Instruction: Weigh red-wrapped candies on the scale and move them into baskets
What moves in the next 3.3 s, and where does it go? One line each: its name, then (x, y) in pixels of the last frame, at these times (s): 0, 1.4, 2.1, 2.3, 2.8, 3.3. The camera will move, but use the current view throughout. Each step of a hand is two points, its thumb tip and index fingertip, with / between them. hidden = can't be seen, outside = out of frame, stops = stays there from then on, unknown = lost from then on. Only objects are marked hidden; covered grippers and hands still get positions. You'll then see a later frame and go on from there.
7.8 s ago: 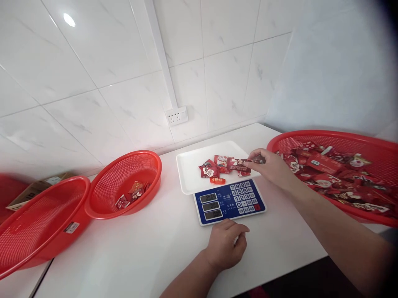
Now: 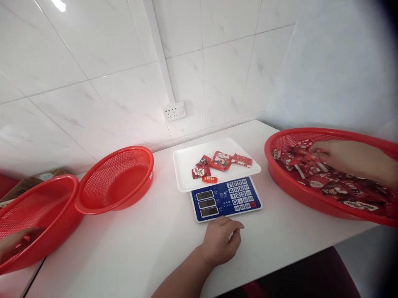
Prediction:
red candy with white label: (200, 171) (200, 171) (200, 171) (199, 169) (198, 163) (161, 165)
left hand: (236, 231)/(245, 229) (235, 231)/(244, 227) (191, 179)/(182, 167) (221, 182)/(212, 158) (202, 167)/(203, 163) (167, 165)/(164, 157)

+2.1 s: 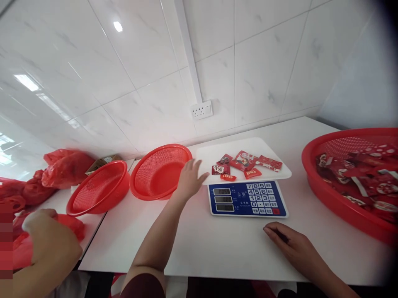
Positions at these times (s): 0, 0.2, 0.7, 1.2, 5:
red candy with white label: (219, 170) (219, 167) (220, 161) (185, 159) hidden
left hand: (209, 173)/(203, 162) (239, 180)/(234, 157) (222, 164)/(224, 161) (190, 159)/(188, 152) unknown

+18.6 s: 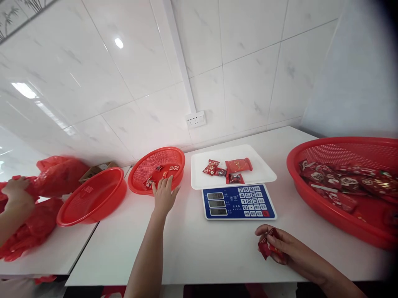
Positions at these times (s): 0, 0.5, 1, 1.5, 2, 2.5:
red patterned candy packet: (211, 167) (216, 165) (221, 164) (225, 162) (221, 160) (221, 160)
bunch of red-wrapped candies: (269, 246) (268, 242) (268, 241) (267, 238) stops
left hand: (179, 185)/(173, 175) (231, 177)/(229, 173) (242, 180)/(234, 159) (236, 166)/(233, 159) (175, 189)/(172, 180) (122, 194)/(111, 191)

